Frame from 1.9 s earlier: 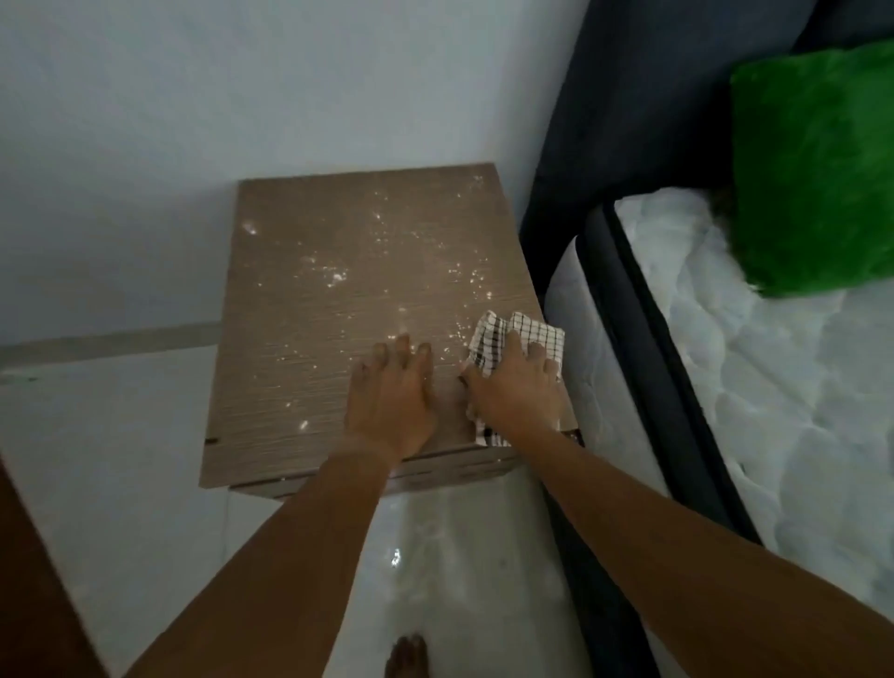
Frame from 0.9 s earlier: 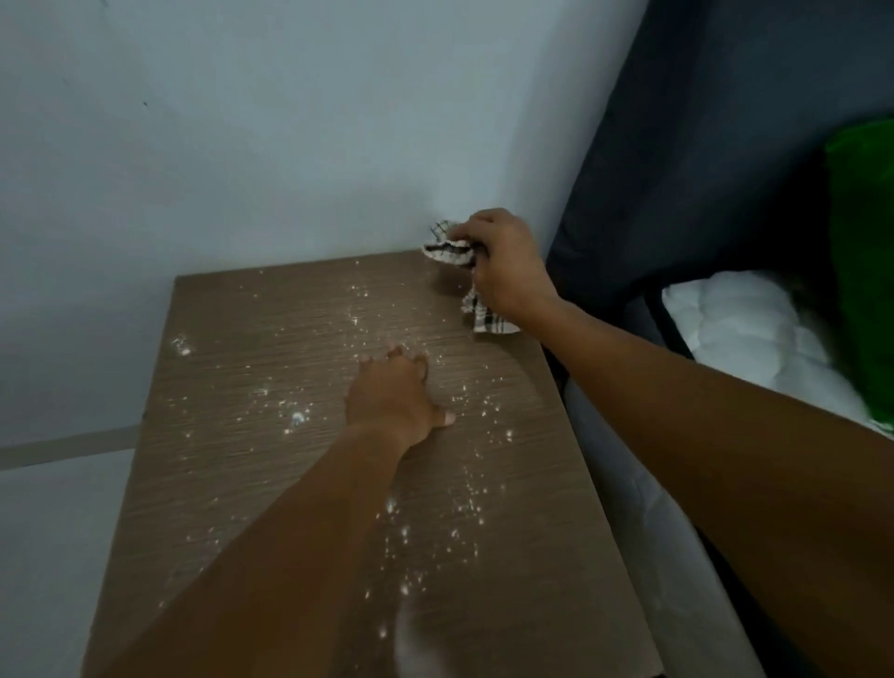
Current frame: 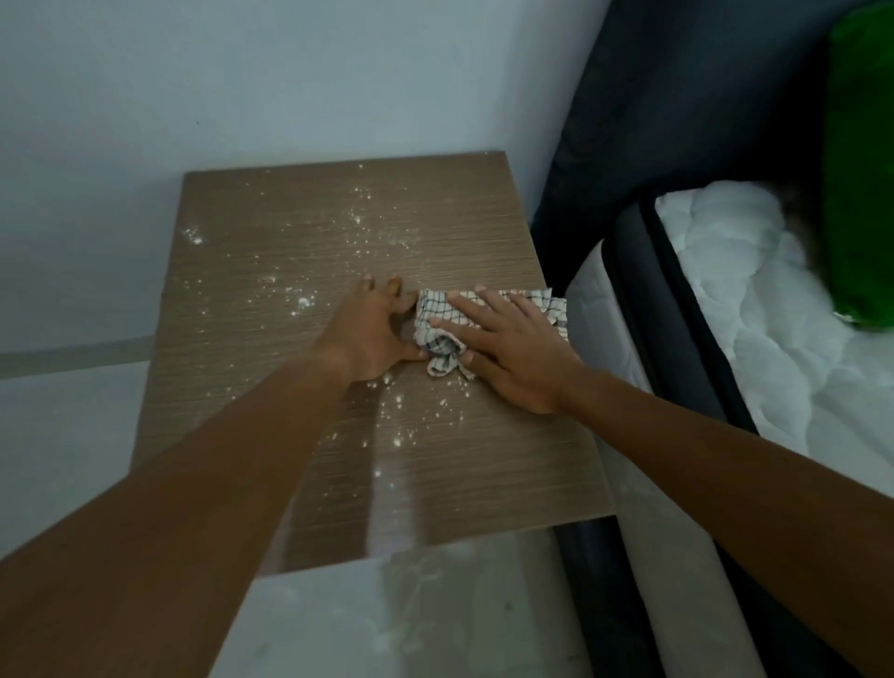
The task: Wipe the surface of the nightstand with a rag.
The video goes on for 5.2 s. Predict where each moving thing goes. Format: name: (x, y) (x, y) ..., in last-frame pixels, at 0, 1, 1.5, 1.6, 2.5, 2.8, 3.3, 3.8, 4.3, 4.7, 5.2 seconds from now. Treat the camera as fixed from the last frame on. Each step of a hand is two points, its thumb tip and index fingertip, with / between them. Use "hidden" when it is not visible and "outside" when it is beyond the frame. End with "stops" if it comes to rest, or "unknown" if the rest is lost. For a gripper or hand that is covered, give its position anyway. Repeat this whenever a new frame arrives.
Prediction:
checkered rag: (482, 322) (395, 184) (390, 217) (399, 248) (433, 507) (367, 377) (333, 190) (275, 245) (311, 404) (250, 403) (222, 167)
left hand: (431, 351)/(417, 281) (375, 327)/(346, 308) (369, 322)/(340, 295) (361, 323)/(339, 293) (353, 395)/(336, 372) (298, 374)/(301, 352) (285, 327)/(262, 314) (281, 331)/(258, 308) (247, 386)/(209, 381) (227, 372)/(194, 379) (204, 356)/(179, 363)
right hand: (463, 350)/(438, 318) (409, 178)/(400, 165) (373, 239)/(361, 216) (382, 272)/(364, 248) (425, 526)/(389, 524) (377, 365)/(348, 323) (338, 181)/(346, 160) (273, 269)/(255, 243) (317, 432)/(274, 411) (287, 387)/(263, 372) (246, 165)/(244, 159)

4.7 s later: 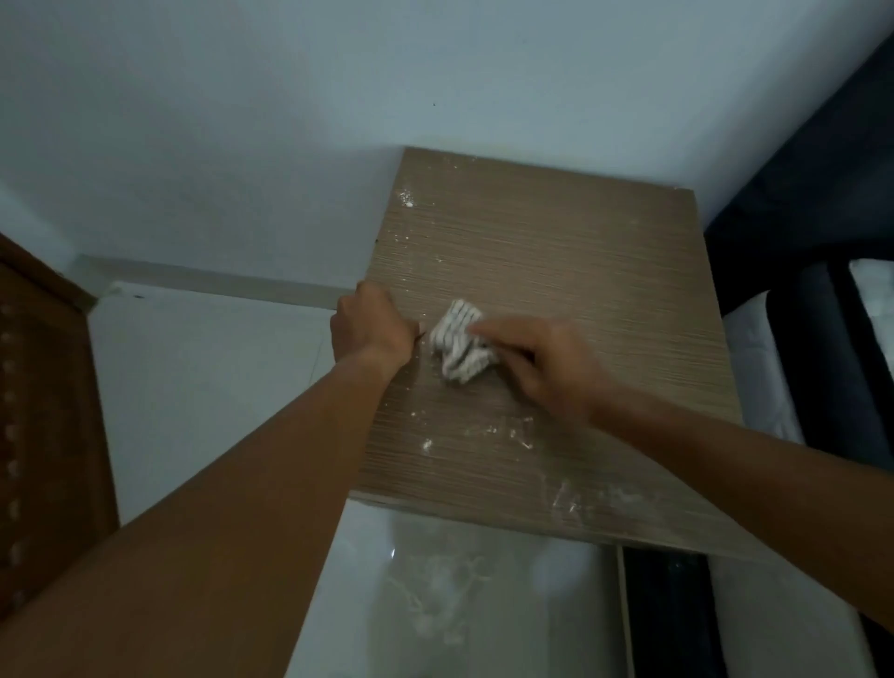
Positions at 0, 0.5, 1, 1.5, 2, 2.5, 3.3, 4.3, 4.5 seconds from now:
checkered rag: (468, 345) (462, 150) (420, 194) (402, 312) (409, 445) (521, 451) (475, 458) (520, 353) (603, 381)
left hand: (426, 318)/(396, 317) (408, 300)/(385, 300) (406, 300)/(380, 300) (332, 320)/(360, 343) (322, 438)/(357, 436) (392, 500)/(367, 427) (353, 497)/(362, 436) (483, 467)/(457, 435) (486, 473)/(459, 435)
right hand: (492, 342)/(471, 324) (468, 149)/(462, 144) (389, 201)/(377, 190) (373, 335)/(351, 310) (374, 477)/(340, 454) (486, 462)/(487, 424) (435, 462)/(447, 420) (488, 347)/(500, 308) (565, 354)/(609, 332)

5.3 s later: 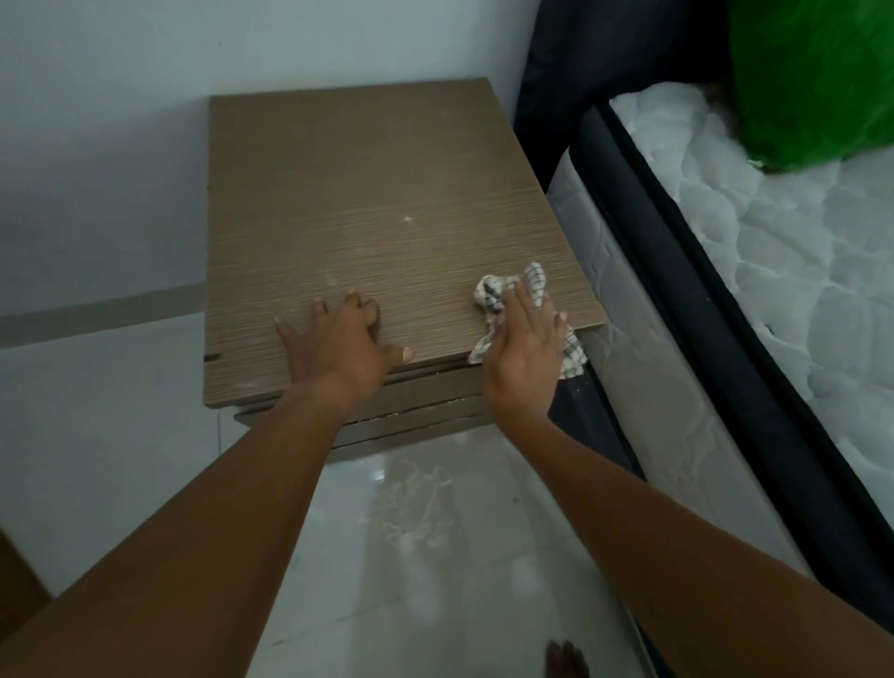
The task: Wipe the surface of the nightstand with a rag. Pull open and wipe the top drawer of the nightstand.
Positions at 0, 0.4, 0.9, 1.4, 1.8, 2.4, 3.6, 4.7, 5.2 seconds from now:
checkered rag: (522, 319) (382, 362) (370, 244) (252, 339) (325, 370) (395, 392) (380, 393) (498, 366) (551, 326)
left hand: (414, 345)/(376, 300) (345, 360)/(343, 325) (301, 366)/(241, 350) (278, 388)/(242, 357) (266, 406)/(227, 354) (290, 425)/(226, 393) (326, 417)/(329, 397) (444, 394)/(446, 382) (478, 389)/(474, 378)
right hand: (510, 320)/(509, 289) (404, 364)/(382, 339) (359, 262)/(365, 228) (265, 364)/(234, 345) (358, 389)/(308, 372) (410, 404)/(391, 387) (365, 396)/(359, 373) (466, 368)/(457, 342) (557, 299)/(552, 304)

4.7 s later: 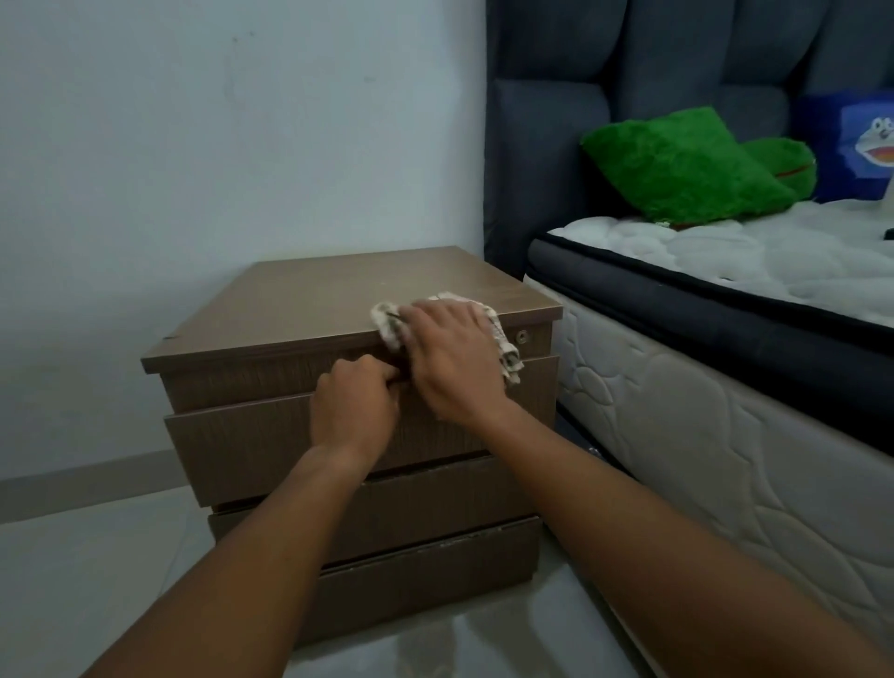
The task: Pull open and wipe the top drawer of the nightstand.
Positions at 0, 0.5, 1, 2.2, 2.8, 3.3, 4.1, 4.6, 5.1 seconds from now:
checkered rag: (450, 328) (515, 332) (534, 396) (550, 393) (336, 440) (229, 460) (280, 484) (473, 405) (541, 442)
brown wooden drawer: (388, 426) (388, 426) (381, 429) (378, 455) (401, 452) (400, 452) (389, 461) (391, 453) (387, 449)
left hand: (398, 376)/(404, 375) (437, 373)/(435, 372) (437, 367)/(440, 359) (427, 381)/(440, 378) (171, 437)/(167, 432) (17, 482)/(138, 456) (117, 460)/(172, 471) (375, 413)/(360, 407) (432, 388)/(427, 382)
right hand: (412, 319)/(406, 307) (507, 291)/(510, 311) (552, 389)/(545, 377) (532, 373)/(527, 376) (264, 438)/(266, 426) (155, 489)/(135, 464) (268, 538)/(191, 524) (448, 403)/(458, 369) (573, 438)/(561, 427)

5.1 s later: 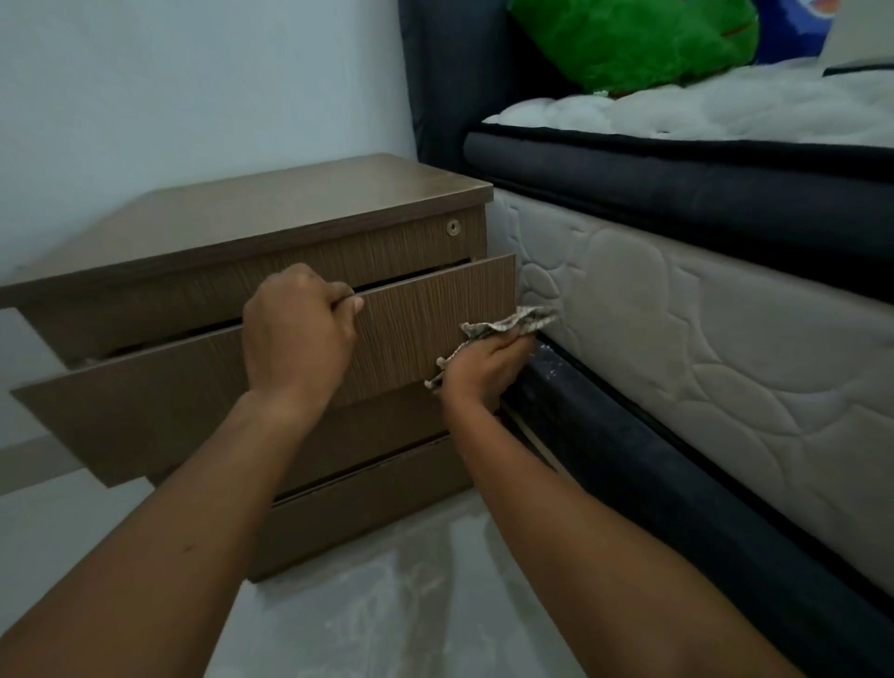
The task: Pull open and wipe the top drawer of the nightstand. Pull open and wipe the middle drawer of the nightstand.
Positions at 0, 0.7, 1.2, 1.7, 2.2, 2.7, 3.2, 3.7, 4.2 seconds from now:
checkered rag: (486, 338) (351, 440) (372, 412) (465, 393) (436, 381) (350, 370) (218, 464) (324, 438) (456, 386)
brown wooden drawer: (314, 361) (316, 362) (312, 362) (314, 350) (313, 339) stops
brown wooden drawer: (342, 438) (342, 438) (342, 438) (342, 438) (340, 433) (338, 447) (340, 455) (340, 462) (354, 454)
left hand: (353, 287)/(349, 283) (353, 284)/(348, 282) (345, 292)/(338, 278) (327, 408)/(321, 370) (308, 449)/(300, 410) (256, 448)/(269, 412) (176, 474)/(205, 473) (216, 457)/(235, 461) (344, 410)/(344, 418)
right hand: (517, 328)/(507, 321) (395, 393)/(362, 404) (401, 382)/(370, 391) (477, 363)/(464, 364) (448, 359)/(433, 366) (350, 380)/(341, 363) (219, 457)/(218, 442) (314, 437)/(320, 421) (461, 377)/(459, 364)

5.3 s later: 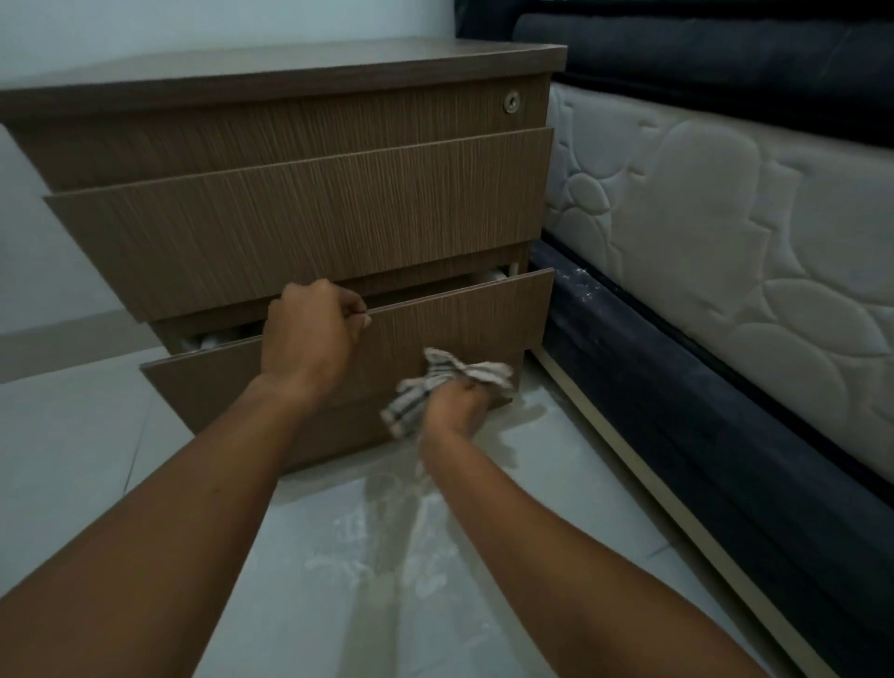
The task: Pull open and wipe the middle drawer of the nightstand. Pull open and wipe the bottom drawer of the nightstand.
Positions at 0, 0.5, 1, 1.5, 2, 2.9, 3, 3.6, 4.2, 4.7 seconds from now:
checkered rag: (441, 384) (480, 298) (285, 338) (213, 363) (319, 395) (529, 299) (529, 320) (431, 362) (450, 364) (357, 359)
brown wooden drawer: (380, 351) (376, 355) (382, 351) (368, 353) (373, 352) (365, 357) (370, 355) (372, 335) stops
left hand: (367, 308)/(364, 305) (315, 319)/(318, 322) (172, 352)/(189, 339) (118, 374)/(147, 351) (165, 355)/(178, 342) (293, 325)/(297, 327) (293, 325)/(298, 327) (288, 311)/(281, 305) (300, 417)/(304, 418) (287, 427)/(301, 423)
right hand: (466, 378)/(455, 378) (426, 307)/(426, 286) (239, 372)/(213, 330) (201, 428)/(169, 407) (350, 426)/(289, 419) (503, 295)/(543, 291) (506, 323)/(537, 333) (439, 360)/(432, 357) (458, 359)/(454, 349) (373, 390)/(361, 352)

